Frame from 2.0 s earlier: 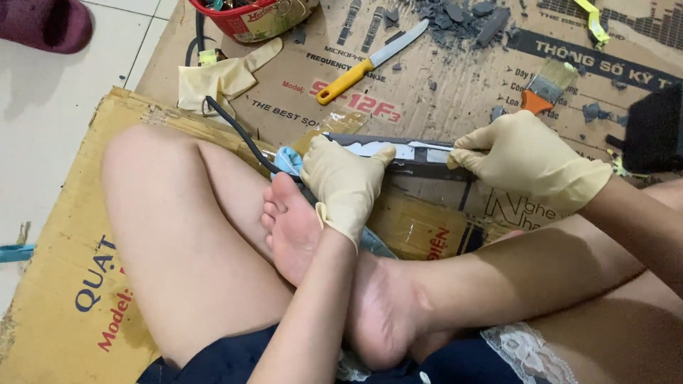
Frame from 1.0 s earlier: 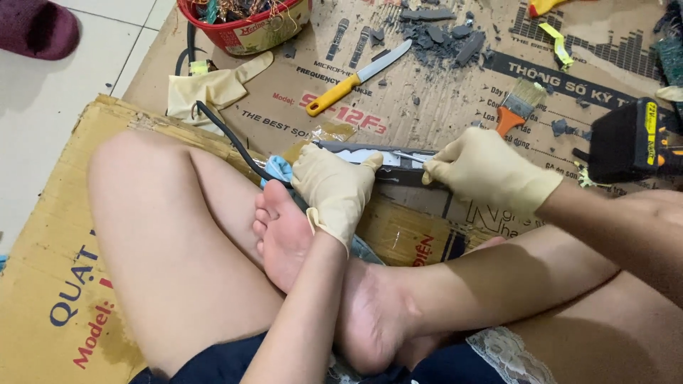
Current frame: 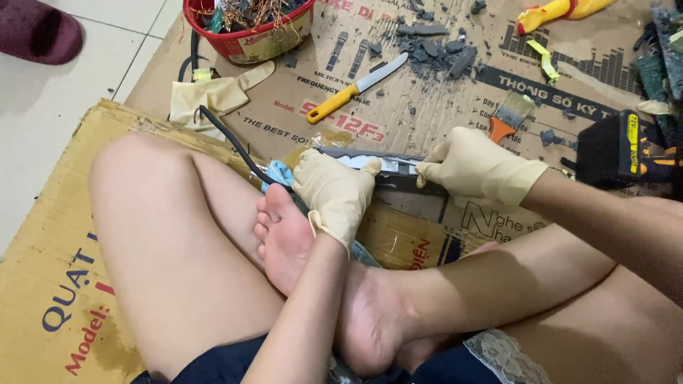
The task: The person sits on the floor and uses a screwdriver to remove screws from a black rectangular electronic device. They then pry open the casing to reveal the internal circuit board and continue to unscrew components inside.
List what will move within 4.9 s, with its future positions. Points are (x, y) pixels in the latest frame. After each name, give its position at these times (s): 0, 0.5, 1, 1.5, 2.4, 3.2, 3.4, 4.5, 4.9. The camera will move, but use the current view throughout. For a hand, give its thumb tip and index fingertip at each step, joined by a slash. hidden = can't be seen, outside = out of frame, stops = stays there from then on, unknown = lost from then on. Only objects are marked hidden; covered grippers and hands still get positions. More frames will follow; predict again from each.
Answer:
black rectangular electronic device with cables: (384, 169) (384, 173) (383, 172) (402, 164) (439, 169) (426, 165) (420, 163) (417, 168) (414, 163)
flathead screwdriver: (414, 162) (410, 167) (408, 166) (431, 129) (459, 153) (449, 152) stops
left hand: (382, 159)/(324, 146) (385, 159)/(332, 138) (383, 161)/(336, 134) (398, 150)/(357, 115) (418, 149)/(414, 145) (406, 134)/(398, 133) (406, 131)/(386, 123) (455, 67)/outside (402, 149)/(397, 139)
right hand: (425, 175)/(423, 177) (423, 176)/(422, 179) (419, 178)/(416, 188) (436, 134)/(430, 153) (469, 165)/(449, 174) (459, 162)/(439, 170) stops

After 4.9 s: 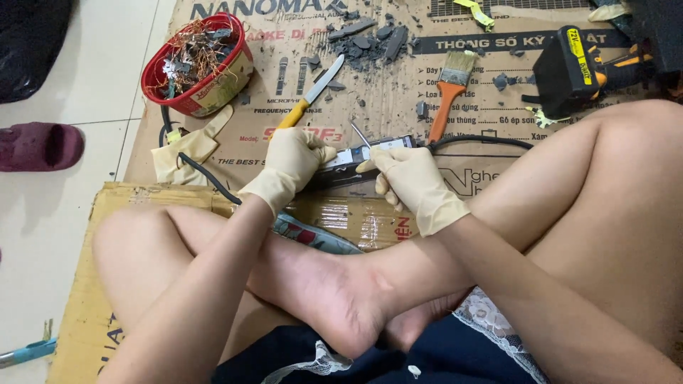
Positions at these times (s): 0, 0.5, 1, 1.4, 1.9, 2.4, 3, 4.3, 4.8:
black rectangular electronic device with cables: (345, 163) (340, 160) (338, 167) (337, 163) (336, 163) (338, 163) (337, 163) (336, 148) (337, 145)
left hand: (333, 154)/(327, 147) (324, 138)/(317, 146) (305, 123)/(274, 60) (312, 158)/(309, 151) (306, 144)/(300, 142) (327, 156)/(319, 150) (320, 150)/(313, 148) (299, 145)/(296, 134) (309, 175)/(290, 137)

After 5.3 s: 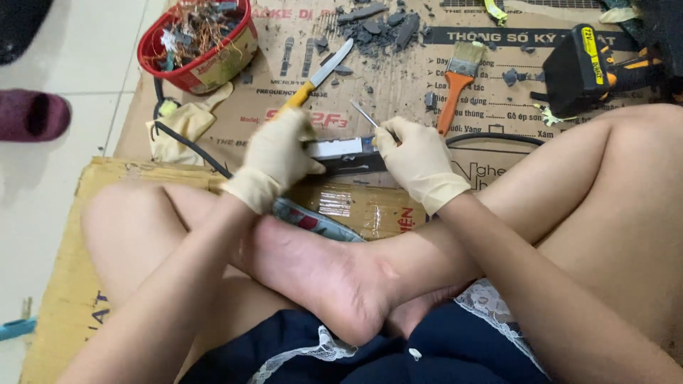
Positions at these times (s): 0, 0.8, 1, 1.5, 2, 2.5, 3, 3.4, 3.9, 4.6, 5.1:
black rectangular electronic device with cables: (341, 155) (337, 152) (333, 153) (341, 149) (330, 154) (328, 160) (338, 160) (355, 154) (342, 158) (334, 159) (326, 162)
flathead screwdriver: (372, 122) (312, 164) (304, 165) (302, 170) (298, 169) (349, 160) (378, 126) (399, 123) (386, 127) (327, 152) (315, 154)
left hand: (325, 169)/(311, 127) (298, 180)/(288, 157) (300, 182)/(291, 154) (301, 178)/(290, 152) (292, 166)/(287, 144) (298, 162)/(292, 148) (294, 131)/(284, 139) (322, 154)/(313, 140) (310, 149)/(311, 143) (298, 171)/(286, 164) (294, 170)/(283, 165)
right hand: (378, 133)/(378, 138) (321, 171)/(328, 177) (310, 172)/(322, 179) (304, 180)/(312, 187) (299, 163)/(306, 188) (343, 144)/(351, 171) (388, 136)/(381, 147) (410, 132)/(402, 140) (396, 135)/(389, 146) (339, 157)/(343, 150) (323, 159)/(334, 158)

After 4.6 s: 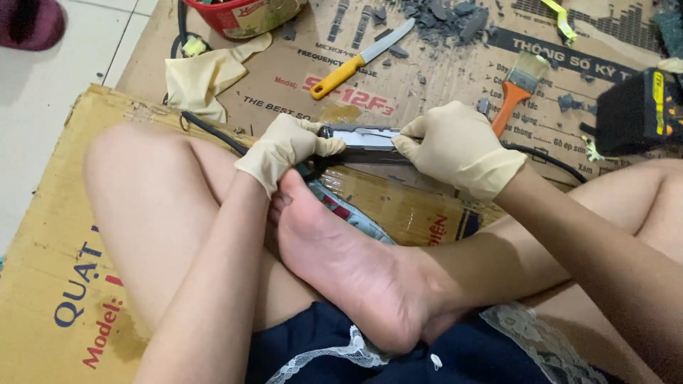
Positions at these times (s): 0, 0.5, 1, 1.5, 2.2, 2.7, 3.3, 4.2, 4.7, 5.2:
black rectangular electronic device with cables: (386, 144) (376, 145) (376, 146) (367, 144) (376, 146) (388, 142) (373, 140) (384, 138) (375, 146) (391, 152)
flathead screwdriver: (390, 135) (377, 135) (375, 136) (364, 135) (339, 103) (386, 55) (357, 143) (345, 145) (385, 136) (441, 168)
left hand: (346, 147)/(330, 137) (341, 146)/(326, 137) (344, 150)/(329, 142) (345, 155)/(329, 146) (341, 153)/(325, 145) (339, 154)/(321, 148) (339, 157)/(326, 147) (338, 159)/(330, 143) (345, 141)/(338, 127) (335, 129)/(328, 129)
right hand: (404, 144)/(405, 138) (387, 143)/(394, 144) (385, 141)/(393, 141) (377, 139)/(388, 145) (343, 133)/(345, 119) (388, 57)/(404, 99) (367, 153)/(379, 172) (365, 159)/(373, 161) (392, 144)/(398, 184) (458, 173)/(444, 210)

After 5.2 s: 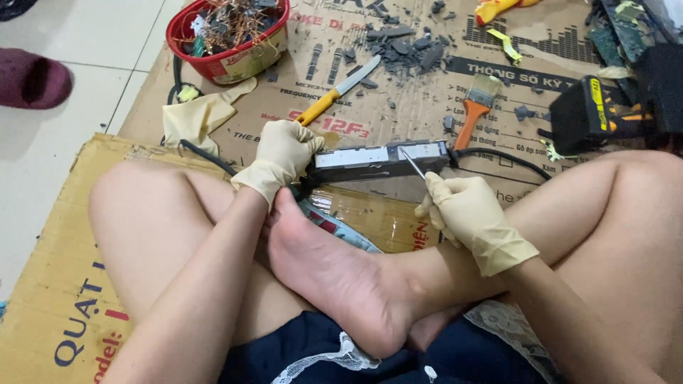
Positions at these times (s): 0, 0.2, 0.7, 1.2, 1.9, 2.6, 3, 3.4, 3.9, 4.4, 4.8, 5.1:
black rectangular electronic device with cables: (374, 161) (380, 159) (385, 157) (385, 157) (388, 153) (406, 153) (405, 157) (391, 153) (386, 157) (388, 151) (383, 147) (400, 149)
flathead screwdriver: (419, 173) (428, 173) (436, 172) (434, 172) (438, 171) (437, 170) (447, 166) (436, 161) (415, 166) (405, 165) (430, 166) (445, 162)
left hand: (323, 145)/(316, 145) (325, 141)/(316, 141) (320, 130)/(307, 134) (325, 102)/(295, 106) (378, 135)/(366, 132) (399, 132)/(395, 141) (404, 136)/(392, 140) (375, 150)/(351, 144) (377, 159)/(355, 152) (378, 154)/(356, 151) (372, 147)/(352, 144) (393, 140)/(391, 141)
right hand: (434, 176)/(424, 211) (443, 176)/(433, 211) (449, 175)/(435, 208) (447, 177)/(434, 208) (449, 177)/(436, 203) (448, 175)/(435, 198) (456, 172)/(437, 195) (445, 172)/(438, 171) (422, 172)/(421, 188) (404, 171)/(412, 185) (430, 177)/(426, 189) (450, 172)/(436, 186)

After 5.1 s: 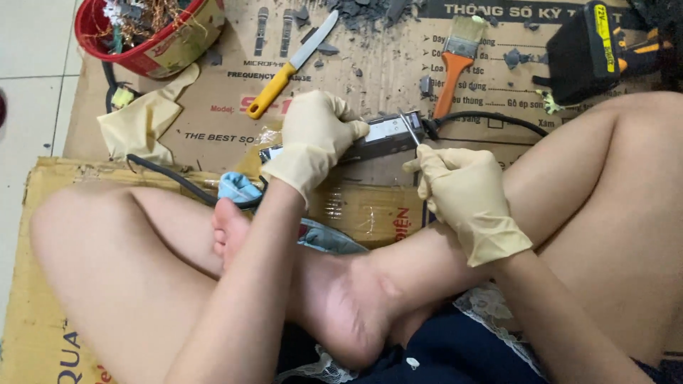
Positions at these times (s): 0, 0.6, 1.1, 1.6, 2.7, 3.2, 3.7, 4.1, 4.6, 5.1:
black rectangular electronic device with cables: (357, 142) (351, 126) (351, 125) (363, 140) (326, 153) (333, 155) (332, 153) (333, 152) (335, 150) (348, 145)
flathead screwdriver: (417, 142) (428, 138) (426, 138) (465, 124) (380, 82) (409, 136) (389, 157) (380, 161) (396, 147) (379, 162)
left hand: (361, 124)/(360, 125) (345, 83)/(342, 89) (348, 67)/outside (372, 157)/(352, 123) (372, 164)/(331, 139) (362, 154)/(331, 146) (364, 157)/(335, 145) (365, 152)/(335, 144) (369, 149)/(335, 146) (371, 132)/(367, 127)
right hand: (425, 152)/(413, 170) (434, 146)/(417, 168) (434, 147)/(415, 168) (445, 121)/(444, 132) (384, 81)/(380, 98) (427, 139)/(424, 128) (395, 167)/(397, 172) (386, 168)/(376, 187) (401, 156)/(391, 165) (383, 174)/(379, 138)

